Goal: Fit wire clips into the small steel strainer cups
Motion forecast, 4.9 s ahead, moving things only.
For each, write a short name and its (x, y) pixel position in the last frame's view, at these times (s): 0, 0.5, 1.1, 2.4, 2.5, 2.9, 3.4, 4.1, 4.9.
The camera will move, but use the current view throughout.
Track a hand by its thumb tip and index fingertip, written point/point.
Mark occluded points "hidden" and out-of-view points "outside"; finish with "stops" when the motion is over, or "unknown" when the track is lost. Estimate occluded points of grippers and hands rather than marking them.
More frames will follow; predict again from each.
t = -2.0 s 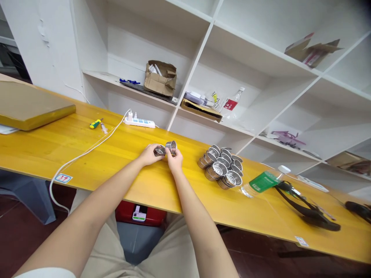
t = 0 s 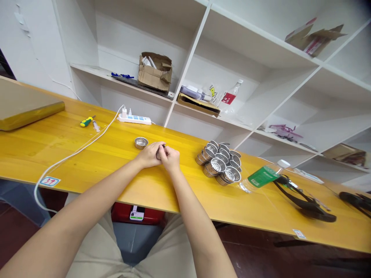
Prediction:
small steel strainer cup: hidden (155, 153) (166, 159) (156, 150) (156, 150) (159, 149) (160, 150) (160, 150) (153, 146)
short stack of steel strainer cups: (161, 151) (151, 141) hidden (161, 147) stops
left hand: (162, 157)/(166, 145) (158, 144)/(151, 136) (169, 166)/(170, 154) (159, 156)/(161, 142) (160, 155)/(163, 142) (159, 153)/(167, 143) (160, 152)/(167, 145) (162, 152)/(165, 143) (158, 152)/(152, 147)
right hand: (160, 147)/(164, 156) (191, 142)/(186, 149) (175, 154)/(175, 156) (170, 145)/(169, 150) (165, 146)/(166, 150) (163, 148)/(165, 149) (164, 141)/(166, 151) (165, 140)/(168, 152) (182, 147)/(179, 149)

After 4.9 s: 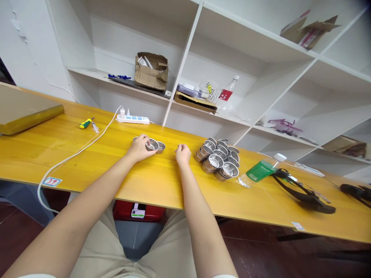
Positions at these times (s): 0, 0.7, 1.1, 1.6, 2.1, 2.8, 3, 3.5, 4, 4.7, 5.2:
small steel strainer cup: (136, 141) (136, 141) (136, 141) (137, 142) (138, 143) (139, 144) (140, 144) (141, 144) (141, 145) (154, 145) (154, 145)
left hand: (157, 150)/(150, 146) (161, 148)/(157, 141) (156, 147)/(157, 146) (150, 144)/(151, 137) (145, 144)/(140, 136) (145, 149)/(139, 149) (145, 149)/(140, 147) (146, 149)/(143, 142) (147, 150)/(143, 142) (154, 152)/(158, 139) (153, 151)/(158, 140)
right hand: (180, 145)/(177, 147) (175, 152)/(174, 154) (174, 152)/(174, 153) (134, 216)/(130, 217) (135, 200)/(133, 194) outside/(106, 275) (128, 176)/(124, 178) (155, 147)/(157, 146) (155, 147)/(155, 149) (156, 145)/(157, 140) (157, 147)/(158, 142)

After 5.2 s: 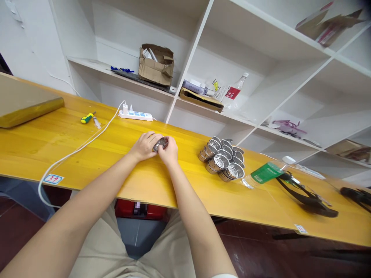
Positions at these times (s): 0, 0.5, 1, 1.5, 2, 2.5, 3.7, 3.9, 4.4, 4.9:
small steel strainer cup: (161, 144) (156, 143) (155, 145) (155, 143) (151, 140) (147, 140) stops
left hand: (158, 149)/(163, 138) (156, 147)/(160, 135) (157, 149)/(161, 138) (158, 149)/(160, 136) (155, 145)/(152, 132) (152, 144)/(148, 139) stops
right hand: (161, 145)/(162, 140) (160, 136)/(158, 143) (159, 135)/(162, 149) (162, 135)/(165, 149) (177, 131)/(172, 144) (170, 133)/(167, 144) (182, 145)/(179, 146) (181, 151)/(179, 152) (176, 153)/(177, 153) (176, 152)/(173, 151)

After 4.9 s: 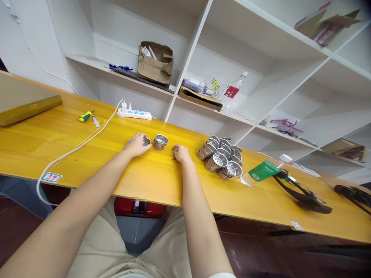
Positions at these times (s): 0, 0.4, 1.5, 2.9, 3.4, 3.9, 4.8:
right hand: (175, 151)/(172, 150) (175, 151)/(172, 150) (176, 150)/(172, 150) (175, 152)/(177, 156) (178, 149)/(179, 150) (180, 149)/(180, 148) (180, 150)/(180, 147)

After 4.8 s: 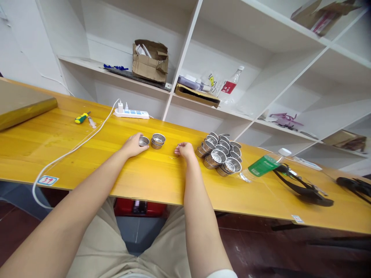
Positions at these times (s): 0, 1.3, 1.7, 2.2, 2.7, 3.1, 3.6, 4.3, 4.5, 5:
small steel strainer cup: (143, 141) (143, 141) (143, 141) (144, 141) (144, 141) (143, 141) (143, 141) (143, 136) (145, 136) (151, 143)
thin wire clip: hidden hidden hidden hidden hidden hidden hidden (176, 143) (173, 145) (164, 140)
left hand: (148, 146)/(144, 136) (148, 146)/(144, 136) (148, 146)/(144, 136) (148, 146)/(144, 136) (148, 146)/(144, 136) (148, 146)/(144, 136) (148, 147)/(144, 136) (148, 142)/(142, 127) (150, 143)/(145, 129) (154, 150)/(154, 137)

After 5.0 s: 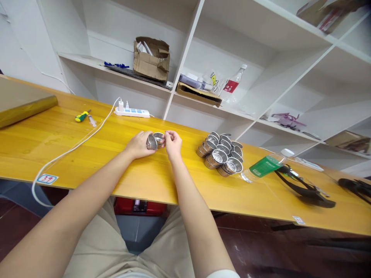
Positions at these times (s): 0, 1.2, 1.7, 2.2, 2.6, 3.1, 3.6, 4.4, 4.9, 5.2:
right hand: (164, 131)/(166, 133) (162, 136)/(165, 137) (159, 138)/(158, 136) (157, 135)/(156, 135) (156, 136)/(154, 135) (156, 135)/(154, 136) (157, 139)/(158, 139) (158, 139)/(158, 139) stops

